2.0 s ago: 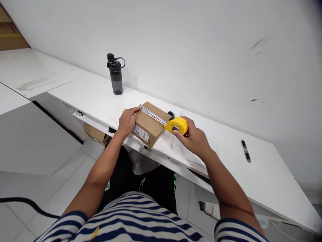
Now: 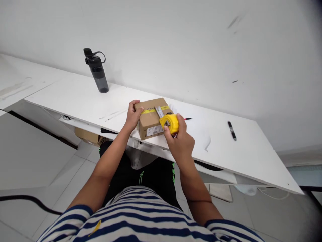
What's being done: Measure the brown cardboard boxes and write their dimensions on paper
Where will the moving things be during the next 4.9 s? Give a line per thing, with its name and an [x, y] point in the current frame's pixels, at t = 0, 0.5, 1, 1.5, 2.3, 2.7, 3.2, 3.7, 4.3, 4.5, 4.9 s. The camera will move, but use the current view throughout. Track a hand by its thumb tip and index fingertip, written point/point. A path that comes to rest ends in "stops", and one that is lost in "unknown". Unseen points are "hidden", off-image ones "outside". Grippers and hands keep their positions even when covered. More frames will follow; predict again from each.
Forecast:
yellow tape measure: [170, 123] [160, 90] [122, 102] [133, 104] [170, 118] [169, 117] [163, 110] [122, 99] [171, 136] [163, 137] [177, 139]
small brown cardboard box with yellow tape: [153, 118] [141, 118] [138, 126] [138, 126] [140, 118] [140, 118] [139, 119] [135, 125] [136, 106] stops
left hand: [141, 109]/[139, 103] [121, 116]/[120, 109] [123, 115]/[124, 109] [123, 114]/[120, 104] [126, 114]/[127, 106] [126, 114]/[127, 106] [126, 114]/[127, 106] [118, 112]/[110, 100] [149, 130]/[141, 113] [171, 144]/[170, 137] [182, 147]/[183, 135]
right hand: [165, 127]/[177, 115] [160, 95]/[164, 84] [123, 107]/[127, 95] [134, 111]/[136, 97] [168, 127]/[174, 112] [167, 126]/[173, 110] [161, 116]/[166, 102] [124, 105]/[127, 93] [170, 140]/[169, 136] [174, 141]/[168, 134] [187, 117]/[184, 116]

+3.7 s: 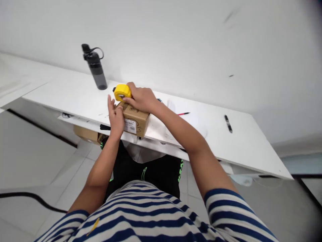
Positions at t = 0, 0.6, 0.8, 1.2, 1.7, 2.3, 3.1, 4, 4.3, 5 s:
yellow tape measure: [122, 93] [170, 127] [162, 128] [175, 131] [166, 132] [166, 137] stops
small brown cardboard box with yellow tape: [134, 120] [136, 101] stops
red and black pen: [183, 114] [183, 114] [183, 114] [180, 112] [186, 113] [193, 126] stops
left hand: [118, 106]/[110, 94] [149, 121]/[141, 106] [171, 135]/[169, 128] [181, 138]/[182, 128] [171, 138]/[170, 130] [171, 143]/[172, 130] stops
right hand: [124, 98]/[126, 87] [169, 130]/[168, 128] [174, 132]/[167, 126] [185, 111]/[183, 110] [190, 108]/[185, 109] [185, 118]/[180, 126] [182, 122]/[181, 129] [182, 122]/[183, 129] [183, 122]/[183, 129] [184, 120]/[184, 128]

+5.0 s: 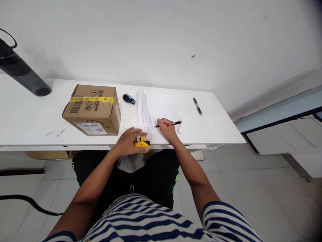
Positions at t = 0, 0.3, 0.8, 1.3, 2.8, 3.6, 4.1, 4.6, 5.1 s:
yellow tape measure: [142, 143] [142, 144] [119, 151] [68, 99] [66, 99] [139, 102] [65, 97] [87, 84] [70, 101]
small brown cardboard box with yellow tape: [93, 110] [93, 110] [93, 110] [102, 126] [98, 127] [97, 119] [98, 125] [99, 127] [100, 129]
red and black pen: [169, 124] [154, 125] [147, 143] stops
left hand: [149, 151]/[147, 134] [148, 151]/[147, 135] [116, 179]/[119, 143] [71, 115]/[63, 104] [69, 114]/[73, 104] stops
right hand: [157, 119]/[159, 127] [160, 120]/[160, 111] [121, 170]/[123, 137] [60, 105]/[68, 93] [63, 106]/[56, 84] [136, 110]/[136, 89] [66, 109]/[68, 91] [82, 88]/[81, 70] [70, 106]/[59, 89]

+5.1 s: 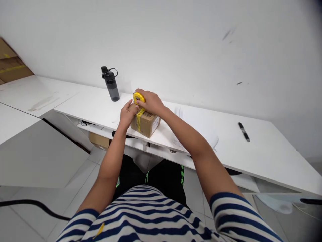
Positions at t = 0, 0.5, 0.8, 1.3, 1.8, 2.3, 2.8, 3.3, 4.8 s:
yellow tape measure: [138, 99] [167, 111] [152, 104] [151, 90] [179, 95] [171, 112] [157, 101] [150, 106] [152, 101]
small brown cardboard box with yellow tape: [146, 122] [146, 118] [146, 119] [146, 118] [158, 120] [149, 121] [156, 119] [158, 124] [157, 121]
left hand: [138, 106]/[132, 100] [136, 107]/[135, 101] [136, 106]/[134, 101] [134, 108]/[128, 103] [146, 105]/[143, 98] [145, 109]/[142, 101] [145, 114]/[139, 105] [150, 115]/[142, 104] [149, 114]/[136, 103]
right hand: [138, 102]/[135, 92] [164, 114]/[162, 104] [151, 107]/[148, 96] [147, 96]/[152, 87] [184, 94]/[181, 95] [172, 109]/[171, 108] [153, 107]/[156, 96] [151, 110]/[148, 100] [151, 105]/[152, 96]

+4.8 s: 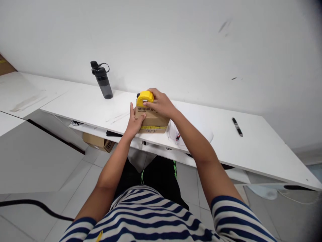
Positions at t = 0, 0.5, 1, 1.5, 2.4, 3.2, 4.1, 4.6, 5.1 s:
yellow tape measure: [145, 99] [195, 114] [196, 117] stops
small brown cardboard box with yellow tape: [152, 119] [151, 113] [150, 111] [150, 110] [151, 106] stops
red and black pen: [178, 136] [178, 136] [178, 136] [211, 122] [200, 124] [198, 127] stops
left hand: [144, 113]/[130, 101] [145, 112]/[139, 102] [149, 117]/[139, 102] unknown
right hand: [145, 103]/[146, 93] [195, 108]/[197, 112] [190, 124]/[183, 120] [190, 122]/[188, 126] [184, 125]/[183, 132] [183, 127]/[183, 134] [184, 127]/[186, 134] stops

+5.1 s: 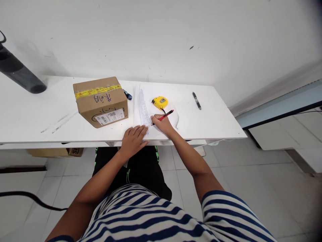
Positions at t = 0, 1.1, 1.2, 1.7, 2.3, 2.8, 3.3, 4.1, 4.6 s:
yellow tape measure: [160, 102] [160, 102] [160, 102] [157, 105] [151, 85] [81, 95] [91, 95] [130, 95] [76, 96]
small brown cardboard box with yellow tape: [101, 101] [101, 101] [101, 101] [101, 101] [102, 109] [110, 118] [112, 118] [109, 111] [114, 116]
red and black pen: [163, 117] [159, 122] [153, 119] [141, 124] stops
left hand: [148, 140]/[147, 128] [148, 143]/[147, 129] [147, 144]/[147, 130] [147, 148]/[148, 131] [85, 109]/[71, 102] [84, 108]/[76, 97] [84, 108]/[80, 96] [84, 106]/[82, 95] [91, 108]/[75, 102]
right hand: [150, 117]/[154, 125] [153, 115]/[152, 113] [154, 116]/[155, 109] [161, 102]/[168, 101] [146, 91]/[154, 76] [78, 97]/[66, 86] [91, 101]/[82, 92] [129, 100]/[122, 87] [76, 100]/[61, 88]

